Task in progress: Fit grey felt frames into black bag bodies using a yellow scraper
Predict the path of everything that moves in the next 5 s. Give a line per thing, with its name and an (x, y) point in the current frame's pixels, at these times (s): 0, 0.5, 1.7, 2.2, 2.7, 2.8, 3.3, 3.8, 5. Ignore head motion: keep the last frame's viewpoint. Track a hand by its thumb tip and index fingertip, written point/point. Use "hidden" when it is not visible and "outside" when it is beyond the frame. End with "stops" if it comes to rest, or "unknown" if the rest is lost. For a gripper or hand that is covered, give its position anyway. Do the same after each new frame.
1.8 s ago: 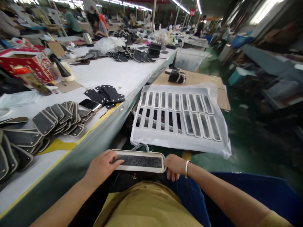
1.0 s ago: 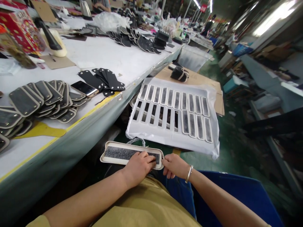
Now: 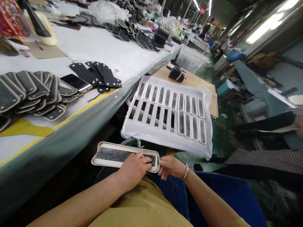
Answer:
left hand: (148, 170)/(151, 169) (149, 168)/(151, 167) (147, 174)/(154, 167) (148, 172)/(153, 167) (147, 179)/(153, 167) (147, 179)/(153, 167) (146, 179)/(152, 167) (146, 179)/(152, 166) (147, 183)/(151, 169)
right hand: (159, 162)/(159, 168) (154, 160)/(157, 169) (155, 166)/(162, 175) (160, 165)/(159, 172) stops

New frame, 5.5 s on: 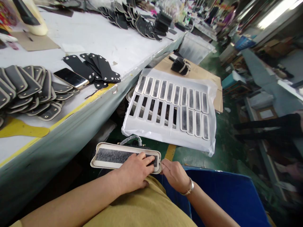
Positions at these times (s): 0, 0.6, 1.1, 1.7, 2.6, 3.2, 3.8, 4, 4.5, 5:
black bag body with grey felt frame: (126, 158) (128, 160) (131, 160) (133, 161) (134, 163) (134, 164) (134, 165) (134, 165) (133, 168) (131, 165)
left hand: (150, 184)/(153, 169) (152, 184)/(155, 170) (91, 145)/(89, 147) (101, 149)/(97, 150) (155, 155)/(159, 155) (158, 157)/(160, 157) (153, 155)/(156, 155) (152, 155)/(156, 156) (152, 159)/(150, 161) (155, 166)/(156, 154)
right hand: (162, 163)/(162, 172) (156, 161)/(161, 166) (154, 160)/(161, 166) (154, 160)/(160, 166) (157, 163)/(159, 152) (160, 164)/(157, 153) (160, 164)/(156, 152) (160, 164)/(156, 153) stops

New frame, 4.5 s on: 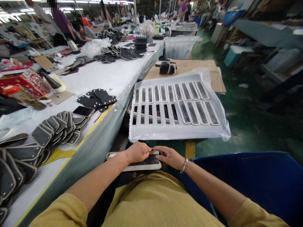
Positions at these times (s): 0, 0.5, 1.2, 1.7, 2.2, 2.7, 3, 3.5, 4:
left hand: (149, 153)/(148, 155) (152, 158)/(152, 148) (136, 152)/(141, 151) (136, 152)/(139, 153) (134, 155)/(140, 153) (135, 156)/(140, 152) (125, 152)/(133, 150) (121, 154)/(129, 151) (122, 155)/(130, 151)
right hand: (157, 157)/(153, 150) (156, 155)/(151, 149) (143, 149)/(143, 150) (142, 151)/(141, 152) (140, 154)/(138, 154) (138, 154)/(138, 155) (137, 152)/(136, 152) (136, 152)/(135, 153) (131, 152)/(132, 153)

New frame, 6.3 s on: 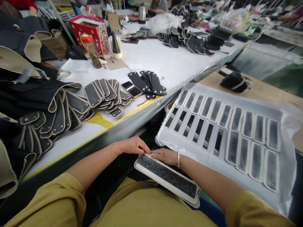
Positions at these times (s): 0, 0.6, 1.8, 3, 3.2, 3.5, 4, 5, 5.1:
black bag body with grey felt frame: (167, 177) (171, 177) (172, 180) (171, 182) (171, 182) (169, 180) (169, 177) (169, 175) (168, 174)
left hand: (143, 152)/(151, 154) (148, 154)/(154, 157) (185, 202)/(184, 200) (182, 195)/(184, 194) (171, 193)/(176, 188) (168, 188)/(165, 189) (166, 188)/(164, 190) (150, 178)/(150, 178) (152, 176)/(150, 177)
right hand: (151, 156)/(147, 158) (161, 161)/(153, 155) (200, 212)/(196, 211) (197, 213)/(193, 199) (193, 217)/(188, 199) (187, 212)/(186, 195) (179, 207)/(181, 191) (165, 188)/(167, 176) (164, 187)/(166, 175)

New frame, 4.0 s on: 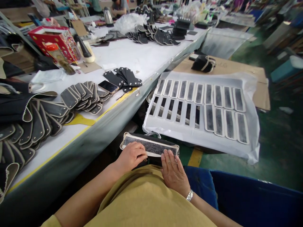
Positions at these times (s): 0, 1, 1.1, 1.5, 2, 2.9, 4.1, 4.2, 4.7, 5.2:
black bag body with grey felt frame: (150, 148) (148, 145) (148, 145) (147, 144) (146, 142) (143, 142) (145, 147) (146, 147) (147, 147) (149, 148)
left hand: (147, 155)/(146, 157) (133, 152)/(132, 152) (134, 150)/(133, 152) (134, 145)/(133, 148) (125, 144)/(127, 140) (120, 143)/(120, 139) (135, 154)/(142, 135) (136, 154)/(143, 135) (140, 157)/(145, 140) (133, 153)/(140, 137)
right hand: (163, 168)/(162, 155) (149, 158)/(148, 147) (148, 158)/(148, 147) (143, 155)/(144, 144) (136, 153)/(138, 140) (126, 148)/(126, 134) (150, 161)/(155, 138) (151, 161)/(154, 138) (143, 159)/(148, 141) (159, 163)/(161, 144)

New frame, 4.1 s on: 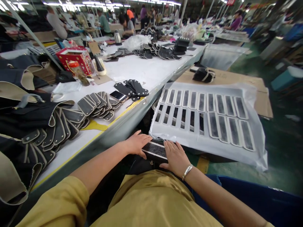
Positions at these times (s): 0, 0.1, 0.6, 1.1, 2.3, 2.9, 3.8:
black bag body with grey felt frame: (155, 150) (156, 150) (156, 150) (159, 151) (161, 154) (161, 154) (158, 157)
yellow scraper: (95, 126) (95, 126) (95, 126) (95, 126) (95, 126) (128, 139) (191, 163)
left hand: (146, 157)/(152, 139) (147, 157)/(152, 139) (150, 159)/(155, 144) (143, 156)/(150, 141) (118, 134)/(111, 119) (131, 159)/(136, 158) (178, 173)/(181, 151)
right hand: (159, 164)/(164, 142) (160, 164)/(163, 142) (153, 161)/(157, 144) (168, 165)/(170, 147) unknown

